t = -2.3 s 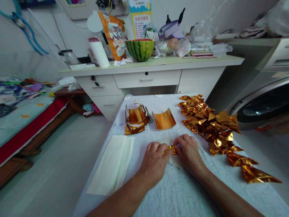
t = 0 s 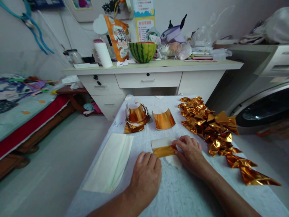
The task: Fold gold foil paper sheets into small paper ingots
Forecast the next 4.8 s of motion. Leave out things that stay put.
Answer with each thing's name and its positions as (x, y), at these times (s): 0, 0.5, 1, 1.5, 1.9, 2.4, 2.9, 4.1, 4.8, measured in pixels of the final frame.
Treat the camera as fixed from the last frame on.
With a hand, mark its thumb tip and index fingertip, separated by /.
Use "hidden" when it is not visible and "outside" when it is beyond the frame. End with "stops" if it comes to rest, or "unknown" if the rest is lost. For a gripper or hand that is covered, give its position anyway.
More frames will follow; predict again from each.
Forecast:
left hand: (158, 165)/(158, 164) (155, 165)/(161, 156) (155, 165)/(159, 156) (155, 164)/(157, 159) (155, 162)/(157, 160) (157, 160)/(160, 154) (157, 160)/(159, 154) (155, 152)/(162, 150) (158, 158)/(164, 152)
right hand: (177, 150)/(172, 146) (175, 148)/(173, 145) (165, 151)/(172, 147) (179, 149)/(173, 145) (177, 152)/(174, 143) (176, 153)/(170, 152) (177, 153)/(171, 152) (179, 153)/(174, 153) (177, 159)/(172, 161)

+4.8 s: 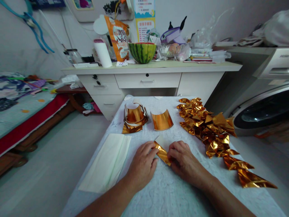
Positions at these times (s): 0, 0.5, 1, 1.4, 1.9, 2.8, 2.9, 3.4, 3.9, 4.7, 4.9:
left hand: (155, 159)/(161, 153) (158, 166)/(167, 159) (166, 169)/(166, 161) (166, 162)/(166, 163) (163, 158)/(164, 161) (163, 157)/(163, 161) (163, 157)/(163, 161) (162, 157)/(163, 160) (161, 157)/(162, 157) stops
right hand: (174, 160)/(169, 162) (173, 162)/(169, 164) (173, 162)/(170, 163) (172, 161)/(172, 162) (173, 158)/(171, 161) (172, 157)/(172, 159) (172, 157)/(172, 159) (172, 156)/(172, 160) (172, 156)/(172, 158) (167, 157)/(171, 157) (167, 156)/(170, 155)

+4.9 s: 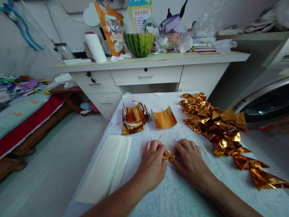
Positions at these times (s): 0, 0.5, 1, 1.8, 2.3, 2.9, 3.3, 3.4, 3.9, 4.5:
gold foil sheet with white backing: (169, 151) (170, 153) (170, 152) (168, 153) (170, 145) (172, 145) (171, 146) (171, 147) stops
left hand: (163, 161)/(167, 158) (162, 161)/(167, 157) (160, 162)/(167, 158) (158, 149)/(158, 145) (163, 147)/(162, 139) (165, 153)/(162, 135) (163, 155)/(165, 143) (163, 156)/(168, 148) (162, 159)/(170, 153) (162, 159)/(174, 157)
right hand: (172, 157)/(175, 156) (181, 157)/(173, 139) (183, 156)/(177, 138) (177, 162)/(177, 151) (180, 152)/(181, 137) (182, 145)/(189, 144) (179, 147)/(180, 146) (180, 146)/(180, 145) (179, 147)/(177, 148) (179, 146)/(176, 148)

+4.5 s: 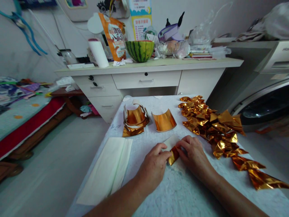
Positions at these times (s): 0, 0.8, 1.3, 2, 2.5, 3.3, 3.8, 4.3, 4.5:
left hand: (163, 160)/(174, 158) (168, 164)/(170, 166) (165, 163)/(167, 164) (168, 165)/(170, 166) (165, 163)/(167, 165) (166, 160)/(167, 163) (163, 160)/(164, 163) stops
right hand: (179, 148)/(176, 150) (176, 166)/(171, 162) (175, 161)/(173, 163) (173, 162)/(172, 164) (174, 159)/(174, 163) (173, 157)/(174, 161) stops

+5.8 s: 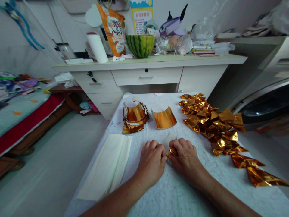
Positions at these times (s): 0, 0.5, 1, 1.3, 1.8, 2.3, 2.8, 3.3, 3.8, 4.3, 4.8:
gold foil sheet with white backing: (170, 148) (170, 150) (171, 150) (172, 148) (171, 148) (168, 146) (163, 140) (167, 153) (169, 155) (169, 152) (167, 147)
left hand: (163, 157)/(164, 157) (162, 157)/(164, 158) (161, 158)/(164, 156) (161, 158)/(164, 156) (164, 157)/(165, 155) (165, 157)/(161, 132) (168, 151)/(161, 134) (159, 140)/(157, 136) (162, 153)/(166, 153) (160, 152)/(165, 151) (163, 148)/(162, 144)
right hand: (171, 154)/(169, 149) (178, 155)/(166, 142) (185, 157)/(171, 142) (185, 143)/(182, 141) (178, 144)/(179, 143) (176, 143)/(177, 145) (171, 151)/(171, 151) (175, 148)/(177, 151) (176, 146)/(179, 149) (181, 149)/(177, 146) (177, 159)/(169, 155)

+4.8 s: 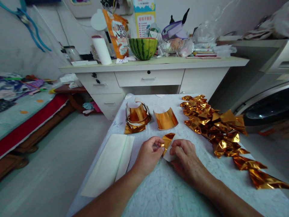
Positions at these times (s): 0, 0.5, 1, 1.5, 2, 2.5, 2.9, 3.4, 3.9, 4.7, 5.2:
left hand: (165, 148)/(164, 144) (162, 153)/(166, 152) (161, 156)/(165, 157) (162, 156)/(165, 158) (162, 157)/(165, 158) (164, 158)/(165, 158) (164, 158)/(165, 158) (164, 157)/(164, 158) (164, 158)/(164, 158) (162, 159)/(164, 158) (161, 159)/(165, 158)
right hand: (179, 160)/(171, 155) (172, 162)/(169, 167) (170, 160)/(169, 163) (171, 156)/(171, 159) (171, 156)/(170, 158) (171, 156)/(170, 158) (171, 156)/(171, 158) (170, 155)/(170, 158) (171, 156)/(170, 158) (173, 156)/(173, 147) (181, 144)/(177, 141)

